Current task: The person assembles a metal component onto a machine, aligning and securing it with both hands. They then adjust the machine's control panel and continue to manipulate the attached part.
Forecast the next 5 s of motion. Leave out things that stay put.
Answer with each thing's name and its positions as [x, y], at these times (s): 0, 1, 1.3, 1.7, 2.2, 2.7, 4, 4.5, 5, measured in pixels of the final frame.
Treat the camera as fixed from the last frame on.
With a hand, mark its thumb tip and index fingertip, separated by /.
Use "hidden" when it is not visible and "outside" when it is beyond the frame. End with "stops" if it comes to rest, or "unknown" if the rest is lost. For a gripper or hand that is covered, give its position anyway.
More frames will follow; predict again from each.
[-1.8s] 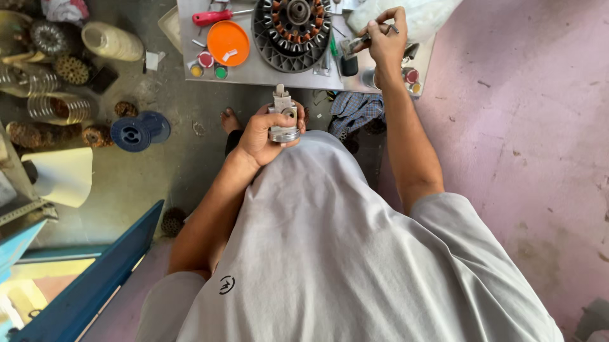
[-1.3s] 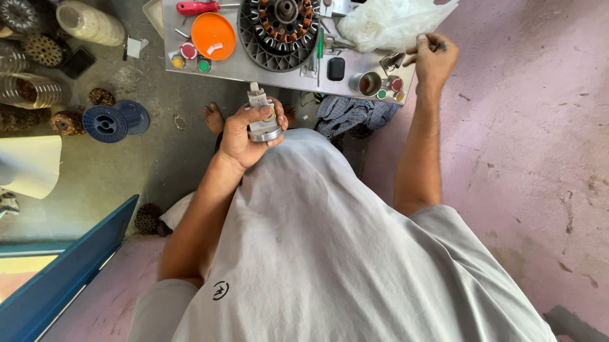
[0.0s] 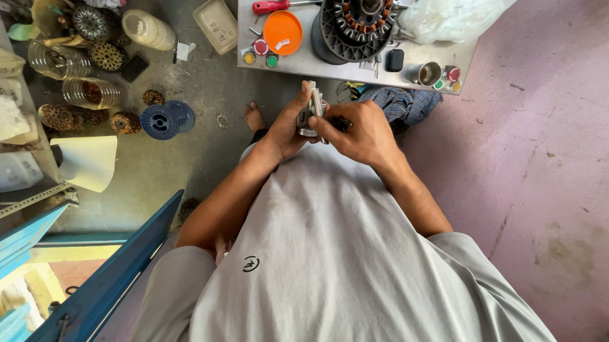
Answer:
metal winding former with hinged wings: [311, 112] [287, 105] [297, 100] [296, 107] [301, 115] [306, 120] [374, 115] [402, 118] [409, 115]
hex key set: [340, 123] [319, 110] [328, 112] [329, 138] [344, 148] [353, 152] [432, 130] [459, 132] [467, 129]
left hand: [300, 85]/[323, 107] [264, 73]/[294, 95] [278, 98]/[301, 93] [276, 107]/[310, 101] [279, 113]/[323, 110] [284, 121]/[326, 110] [351, 116]/[385, 107] [381, 118]/[411, 109] [389, 115]/[419, 105]
right hand: [314, 122]/[327, 124] [303, 115]/[301, 97] [313, 118]/[311, 95] [314, 118]/[314, 109] [317, 128]/[320, 116] [319, 131]/[324, 120] [386, 132]/[402, 114] [411, 131]/[430, 117] [420, 125]/[438, 112]

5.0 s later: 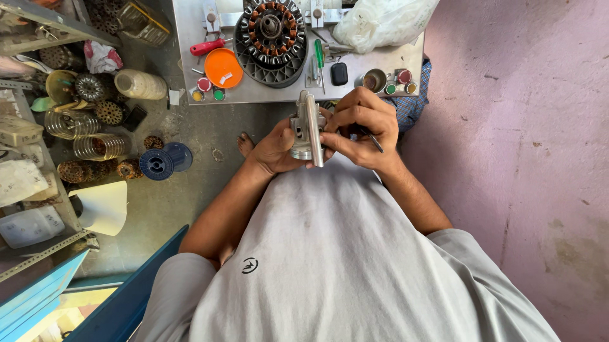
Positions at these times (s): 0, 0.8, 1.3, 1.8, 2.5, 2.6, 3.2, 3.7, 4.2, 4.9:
metal winding former with hinged wings: [307, 128] [314, 120] [311, 126] [313, 126] [315, 122] [313, 121] [287, 129] [223, 129] [187, 123] [178, 139]
hex key set: [364, 134] [371, 126] [369, 132] [372, 128] [372, 120] [369, 118] [338, 128] [267, 137] [244, 124] [183, 119]
left hand: [284, 132]/[327, 117] [291, 126]/[332, 109] [292, 130]/[330, 109] [295, 132]/[330, 111] [296, 128]/[329, 109] [294, 126]/[329, 109] [267, 135]/[304, 120] [199, 131]/[241, 124] [189, 138]/[201, 147] [151, 130]/[189, 128]
right hand: [319, 137]/[328, 121] [327, 128]/[335, 114] [327, 132]/[329, 117] [327, 135]/[332, 118] [330, 128]/[334, 113] [324, 128]/[333, 113] [297, 133]/[299, 117] [243, 133]/[235, 117] [208, 123]/[216, 109] [177, 132]/[162, 105]

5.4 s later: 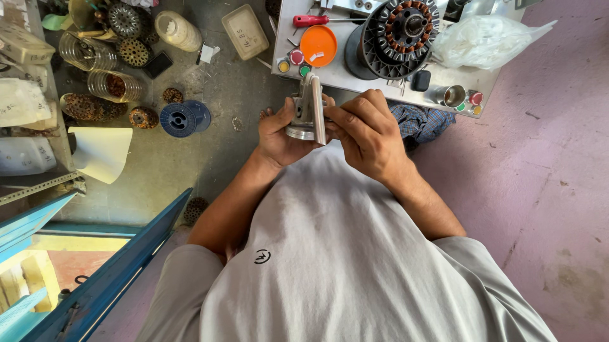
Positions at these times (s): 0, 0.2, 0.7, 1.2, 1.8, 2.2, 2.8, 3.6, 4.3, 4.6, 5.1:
metal winding former with hinged wings: [308, 110] [312, 111] [312, 100] [299, 94] [322, 57] [364, 36] outside outside outside [353, 2] [352, 2]
hex key set: hidden hidden hidden [393, 102] hidden hidden [384, 74] [364, 94] [358, 101] [356, 100] [355, 93]
stator with copper windings: [408, 28] [408, 28] [408, 28] [408, 28] [406, 28] [426, 17] [411, 21] [408, 28] [416, 40] [410, 41] [406, 35]
left hand: [285, 98]/[325, 99] [290, 102]/[327, 97] [304, 102]/[324, 103] [296, 100]/[309, 102] [333, 68]/[328, 58] [368, 37]/[360, 40] outside outside [357, 1]/outside [362, 9]/[352, 3] [365, 9]/[354, 3]
right hand: [329, 124]/[326, 107] [336, 123]/[329, 110] [339, 116]/[337, 106] [374, 93]/[387, 87] [418, 25]/[428, 20] [434, 45]/[437, 30] [407, 54]/[422, 31] [409, 69]/[397, 50] [412, 72]/[395, 53] [408, 72]/[392, 57] [408, 70]/[398, 55]

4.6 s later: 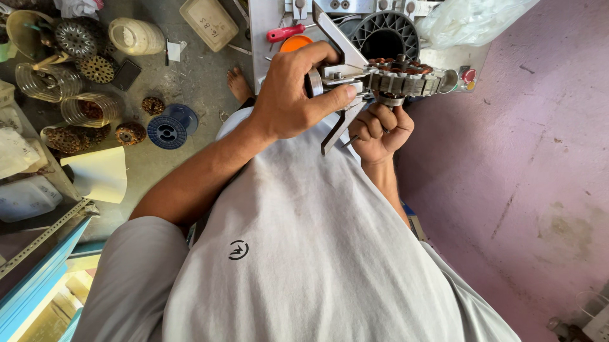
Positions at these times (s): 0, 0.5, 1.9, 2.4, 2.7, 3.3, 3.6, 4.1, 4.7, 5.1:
metal winding former with hinged wings: [340, 81] [338, 80] [332, 80] [319, 78] [307, 71] [314, 76] [327, 73] [342, 71] [344, 106] [347, 159]
hex key set: [352, 140] [351, 138] [359, 139] hidden hidden hidden hidden hidden [391, 113] [351, 184]
stator with copper windings: [400, 79] [395, 79] [396, 82] [415, 67] [409, 56] [406, 61] [390, 58] stops
left hand: [351, 93]/[338, 76] [353, 90]/[340, 77] [347, 87]/[331, 75] [325, 77]/[318, 71] [307, 70]/[303, 65] [314, 70]/[309, 64] [329, 77]/[321, 67] [347, 91]/[346, 58] [335, 79]/[345, 118] [354, 142]/[340, 168]
right hand: [401, 103]/[383, 95] [401, 107]/[389, 98] [402, 114]/[385, 90] [418, 102]/[415, 81] [401, 85]/[416, 81] [415, 99]/[412, 73] [400, 87]/[388, 63] [450, 67]/[452, 21] [395, 121]/[398, 96] [353, 189]/[358, 174]

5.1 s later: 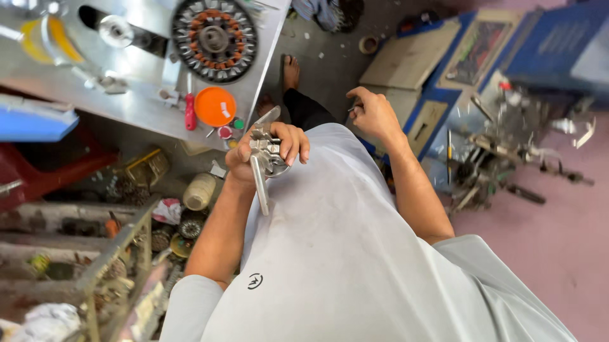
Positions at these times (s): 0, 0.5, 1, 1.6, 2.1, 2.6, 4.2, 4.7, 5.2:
metal winding former with hinged wings: [265, 154] [399, 179] [456, 234] [477, 246] [550, 214] [566, 146] [554, 136] [553, 134] [546, 133]
hex key set: [355, 107] [422, 170] [429, 171] hidden hidden hidden hidden hidden hidden
curved metal flyer arm: hidden hidden hidden hidden hidden [546, 126] [607, 149] stops
left hand: [240, 152]/[281, 156] [393, 163]/[399, 185] [452, 227]/[459, 223] [496, 247]/[495, 254] [551, 205]/[559, 187] [532, 116]/[524, 113] [562, 137]/[555, 120] [563, 137]/[553, 117] [560, 135]/[540, 122]
right hand: [361, 108]/[350, 95] [423, 169]/[429, 163] [427, 177]/[439, 170] [486, 241]/[470, 220] [554, 225]/[575, 217] [573, 151]/[585, 146] [532, 114]/[538, 109] [525, 115]/[529, 112] unknown

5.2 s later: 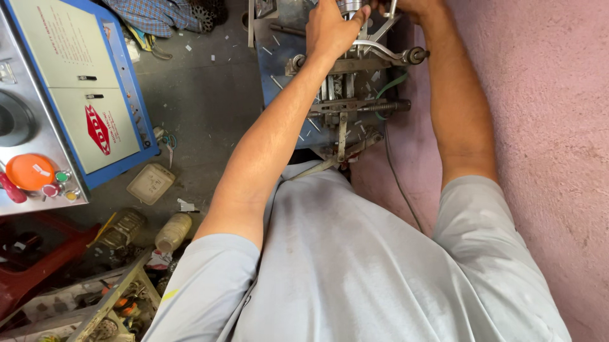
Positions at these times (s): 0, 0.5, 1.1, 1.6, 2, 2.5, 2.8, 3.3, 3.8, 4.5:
left hand: [368, 8]/[343, 6] [369, 5]/outside [368, 5]/outside [369, 4]/outside stops

